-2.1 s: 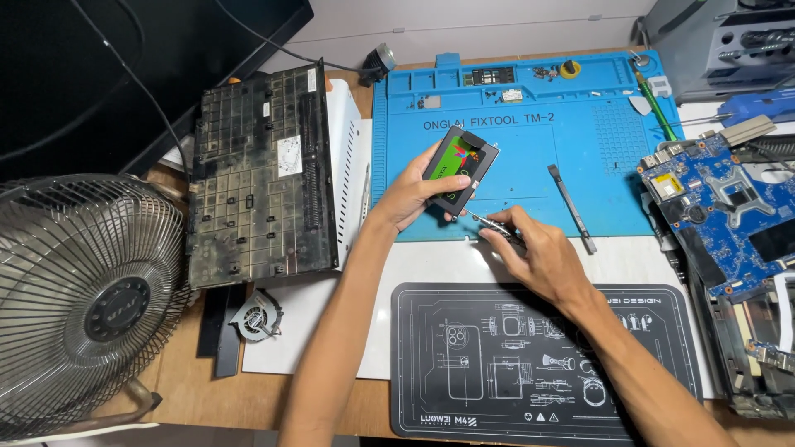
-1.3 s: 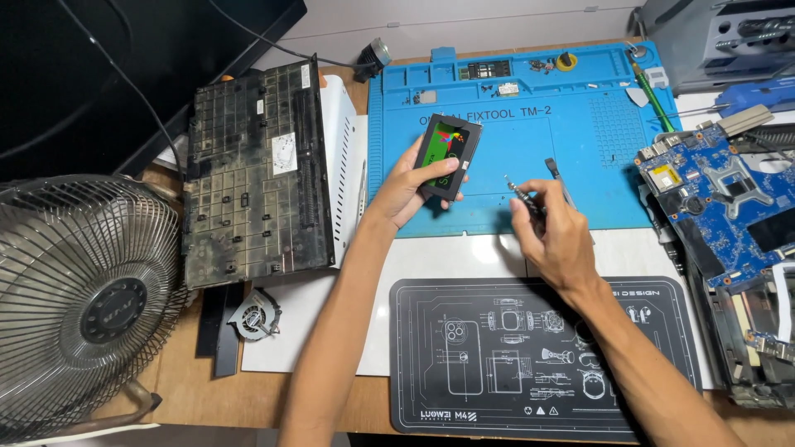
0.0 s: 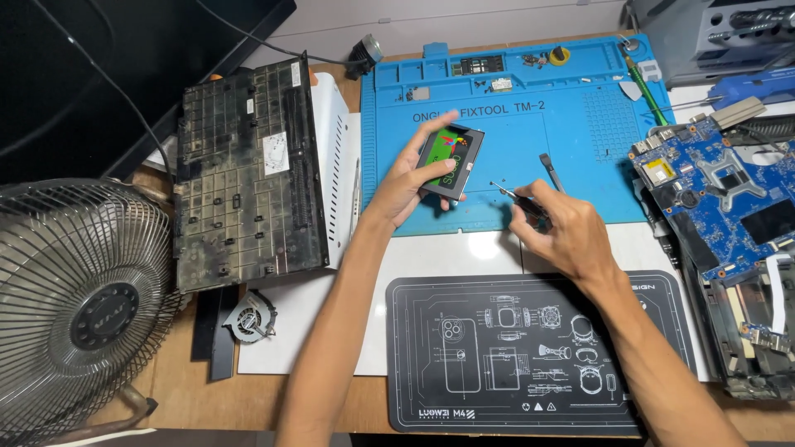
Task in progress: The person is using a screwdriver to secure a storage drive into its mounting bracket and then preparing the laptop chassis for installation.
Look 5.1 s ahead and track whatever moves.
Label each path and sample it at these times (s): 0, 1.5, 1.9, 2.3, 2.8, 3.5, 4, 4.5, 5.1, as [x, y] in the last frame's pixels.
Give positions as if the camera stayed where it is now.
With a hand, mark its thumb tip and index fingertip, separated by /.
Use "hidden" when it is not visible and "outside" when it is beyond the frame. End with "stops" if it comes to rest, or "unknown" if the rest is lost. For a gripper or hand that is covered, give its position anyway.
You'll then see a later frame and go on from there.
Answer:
black SSD with green label in bracket: [451, 161] [463, 172] [463, 172] [463, 172] [442, 167] [444, 186] stops
left hand: [457, 166]/[455, 117] [476, 187]/[473, 179] [475, 184]/[471, 178] [472, 177]/[476, 162] [450, 158]/[452, 131] [457, 189]/[458, 153] [458, 191]/[459, 155] [459, 197]/[459, 160] [460, 198]/[461, 162]
right hand: [516, 210]/[518, 201] [496, 212]/[496, 199] [496, 214]/[495, 200] [501, 211]/[500, 195] [506, 208]/[513, 192] [509, 201]/[517, 187] [511, 200]/[513, 195] [504, 210]/[523, 200] [509, 204]/[519, 204]

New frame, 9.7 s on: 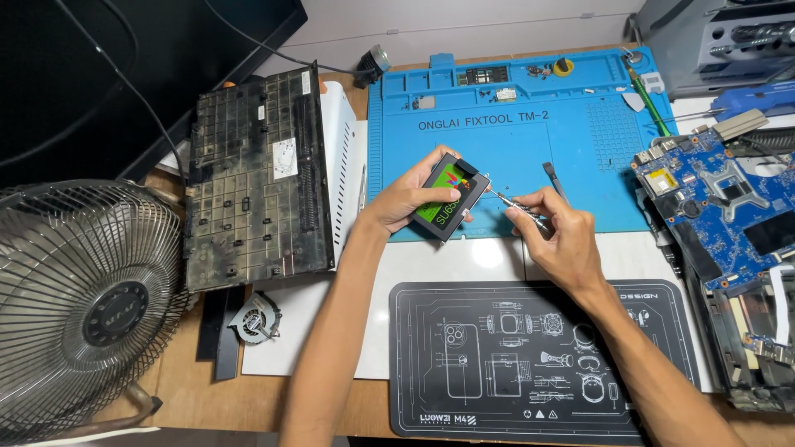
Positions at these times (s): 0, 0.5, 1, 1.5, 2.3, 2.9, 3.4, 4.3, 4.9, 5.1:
black SSD with green label in bracket: [450, 196] [448, 195] [447, 194] [448, 185] [443, 150] [430, 158] [434, 160] [460, 182] stops
black and silver precision screwdriver: [522, 212] [521, 211] [520, 212] [523, 207] [548, 198] [537, 208] [515, 205] stops
left hand: [464, 205]/[465, 169] [463, 203]/[464, 167] [461, 202]/[464, 168] [461, 186]/[461, 155] [455, 172]/[443, 129] [430, 143]/[432, 127] [431, 155]/[442, 140] [475, 184]/[479, 173] [474, 188]/[474, 177] [475, 186]/[474, 177]
right hand: [510, 213]/[515, 207] [507, 214]/[516, 205] [509, 217]/[514, 211] [511, 212]/[521, 202] [540, 200]/[552, 189] [529, 215]/[537, 206] [510, 212]/[511, 192] [506, 213]/[506, 197] stops

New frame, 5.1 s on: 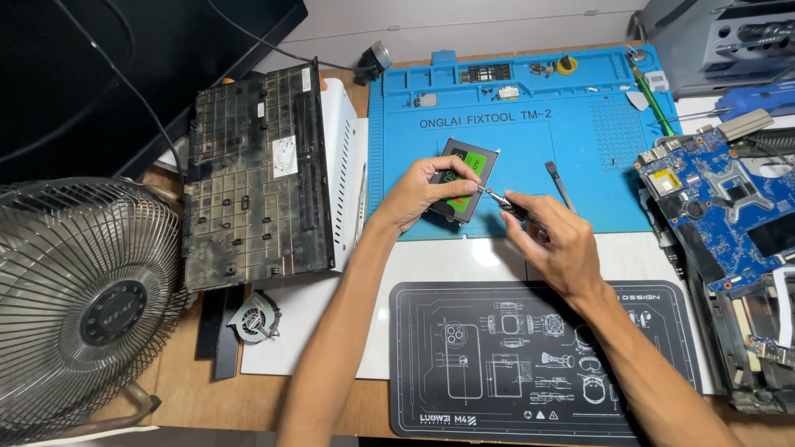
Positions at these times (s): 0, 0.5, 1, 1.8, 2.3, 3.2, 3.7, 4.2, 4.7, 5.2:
black SSD with green label in bracket: [462, 180] [462, 181] [463, 183] [447, 156] stops
black and silver precision screwdriver: [514, 210] [514, 209] [514, 210] [511, 209] [504, 211] [506, 219] stops
left hand: [477, 185]/[476, 176] [478, 183]/[477, 180] [479, 181]/[479, 180] [451, 157]/[446, 134] [457, 154]/[457, 137] [463, 160]/[460, 135] [459, 158]/[455, 132] [459, 161]/[454, 136] stops
right hand: [508, 213]/[507, 197] [509, 215]/[507, 199] [509, 213]/[507, 198] [508, 216]/[508, 197] [503, 220]/[504, 201] [508, 218]/[501, 212] [501, 231]/[507, 214] [497, 232]/[504, 210] [493, 232]/[501, 214] [490, 232]/[499, 213]

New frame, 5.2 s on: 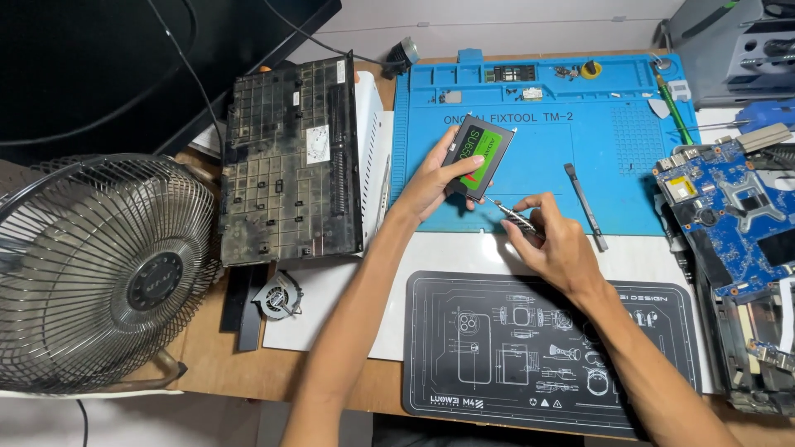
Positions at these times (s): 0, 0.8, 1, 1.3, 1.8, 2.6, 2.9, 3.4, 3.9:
left hand: [482, 162]/[478, 137] [491, 176]/[482, 131] [491, 178]/[482, 131] [490, 177]/[482, 131] [491, 179]/[484, 133] stops
right hand: [508, 229]/[518, 211] [524, 216]/[523, 215] [518, 226]/[528, 208] [522, 216]/[521, 212] [516, 225]/[521, 210] [518, 223]/[518, 216] [515, 225]/[520, 222] stops

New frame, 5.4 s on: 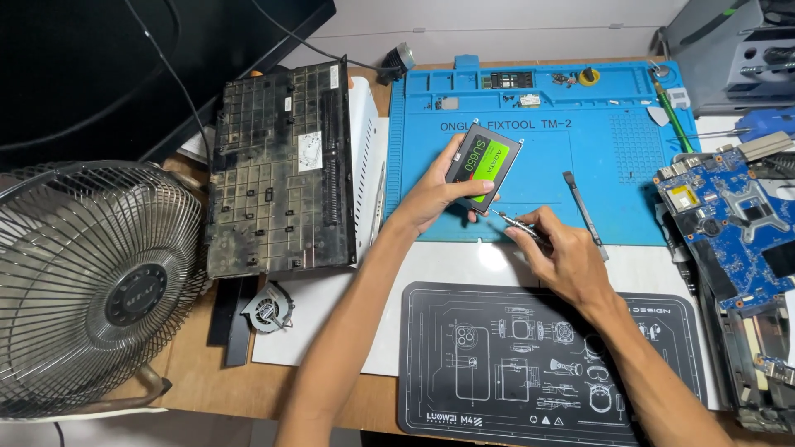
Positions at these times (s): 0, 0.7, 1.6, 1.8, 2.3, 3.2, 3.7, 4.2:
black and silver precision screwdriver: [523, 228] [525, 226] [522, 226] [522, 226] [522, 229] [521, 228] [533, 214] [541, 218]
left hand: [494, 189]/[487, 137] [495, 185]/[485, 137] [492, 175]/[485, 140] [492, 176]/[485, 140] [493, 175]/[484, 138] [487, 164]/[481, 136] [477, 154]/[479, 139] [492, 179]/[476, 137]
right hand: [515, 236]/[521, 229] [517, 231]/[522, 222] [515, 235]/[517, 223] [514, 235]/[516, 223] [512, 236]/[518, 224] [512, 235]/[517, 224] [525, 222]/[533, 210] [531, 221]/[538, 214]

